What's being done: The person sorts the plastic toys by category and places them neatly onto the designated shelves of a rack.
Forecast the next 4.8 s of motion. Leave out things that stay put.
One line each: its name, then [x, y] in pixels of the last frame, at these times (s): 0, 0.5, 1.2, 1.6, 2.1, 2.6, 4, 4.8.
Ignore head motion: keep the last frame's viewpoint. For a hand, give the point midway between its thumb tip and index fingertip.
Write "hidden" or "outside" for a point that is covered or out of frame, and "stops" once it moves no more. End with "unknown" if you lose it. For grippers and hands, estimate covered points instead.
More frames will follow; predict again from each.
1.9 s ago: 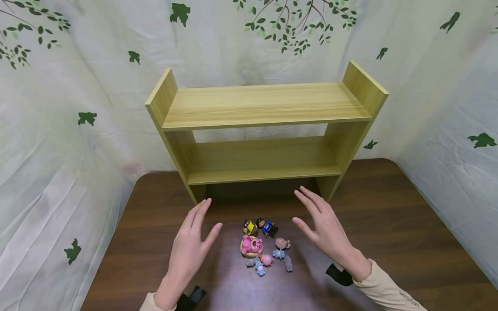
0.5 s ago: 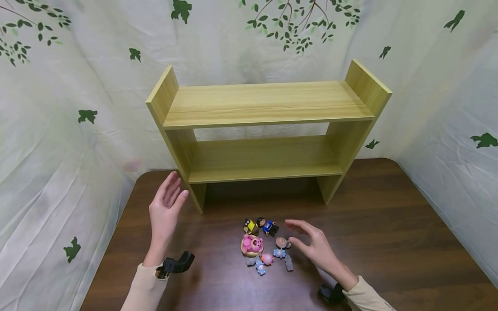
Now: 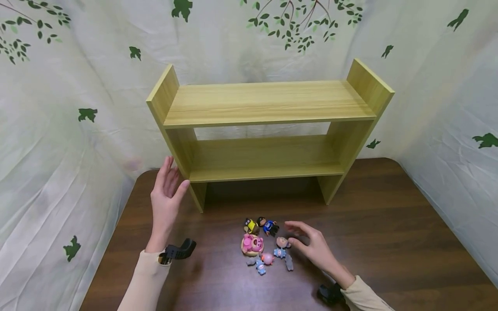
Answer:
small pink-faced sheep figurine: [282, 243] [282, 243] [282, 243] [282, 242] [282, 243] [282, 242] [285, 238] [283, 228]
left hand: [171, 169] [175, 158] stops
right hand: [280, 231] [279, 232] [277, 235] [277, 237] [278, 239] [277, 241] [278, 236] [275, 227]

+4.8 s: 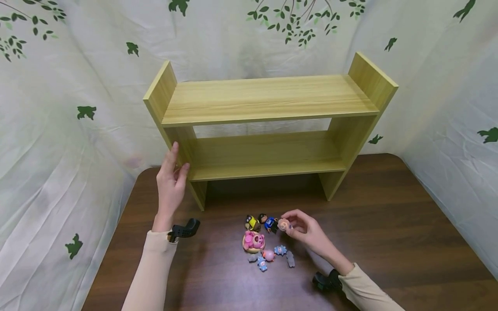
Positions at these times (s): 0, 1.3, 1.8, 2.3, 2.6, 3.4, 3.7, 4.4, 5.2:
small pink-faced sheep figurine: [284, 225] [267, 213] [257, 200] [245, 187] [238, 181] [224, 166] [221, 163] [213, 162] [209, 162]
right hand: [276, 223] [261, 213] [249, 200] [237, 186] [231, 181] [216, 165] [212, 162] [203, 160] [200, 161]

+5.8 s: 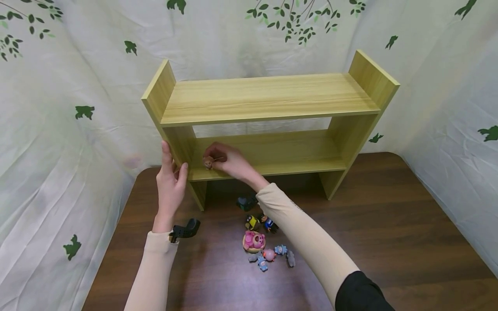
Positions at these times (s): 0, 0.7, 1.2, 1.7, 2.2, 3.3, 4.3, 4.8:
right hand: [201, 160] [209, 156] [220, 160] [232, 174] [247, 199] [261, 216] [262, 220] [263, 221]

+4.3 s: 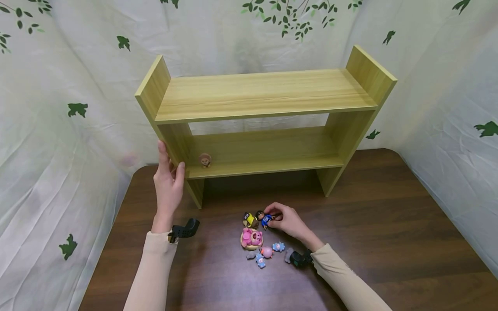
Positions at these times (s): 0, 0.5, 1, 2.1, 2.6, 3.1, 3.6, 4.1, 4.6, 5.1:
toy man in blue shirt: [266, 219] [267, 221] [268, 220] [263, 206] [255, 197] [249, 186] [246, 174] [245, 166] [243, 160] [239, 157]
right hand: [259, 217] [260, 218] [260, 215] [255, 200] [248, 190] [244, 180] [240, 168] [240, 161] [236, 153] [232, 150]

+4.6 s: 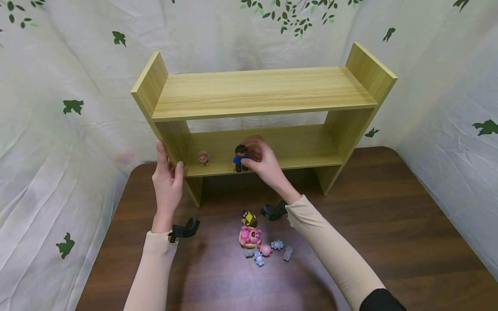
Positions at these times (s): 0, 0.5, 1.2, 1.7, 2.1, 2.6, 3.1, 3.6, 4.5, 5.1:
toy man in blue shirt: [241, 158] [237, 155] stops
right hand: [235, 152] [231, 148] [228, 146] [224, 146] [224, 147] [225, 147] [227, 148] [230, 149] [246, 156] [249, 170]

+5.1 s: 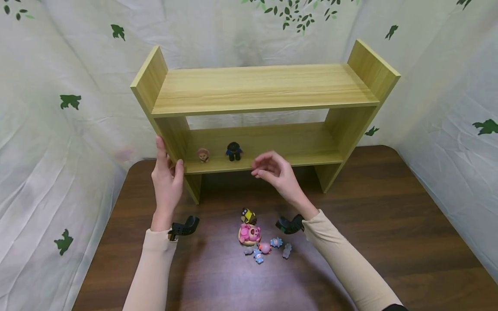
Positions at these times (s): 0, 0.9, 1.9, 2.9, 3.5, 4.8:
yellow and black cartoon figurine: [248, 216] [248, 216] [247, 216] [247, 215] [249, 210] [253, 203]
right hand: [249, 167] [245, 199] [239, 206] [238, 212] [242, 206] [247, 200]

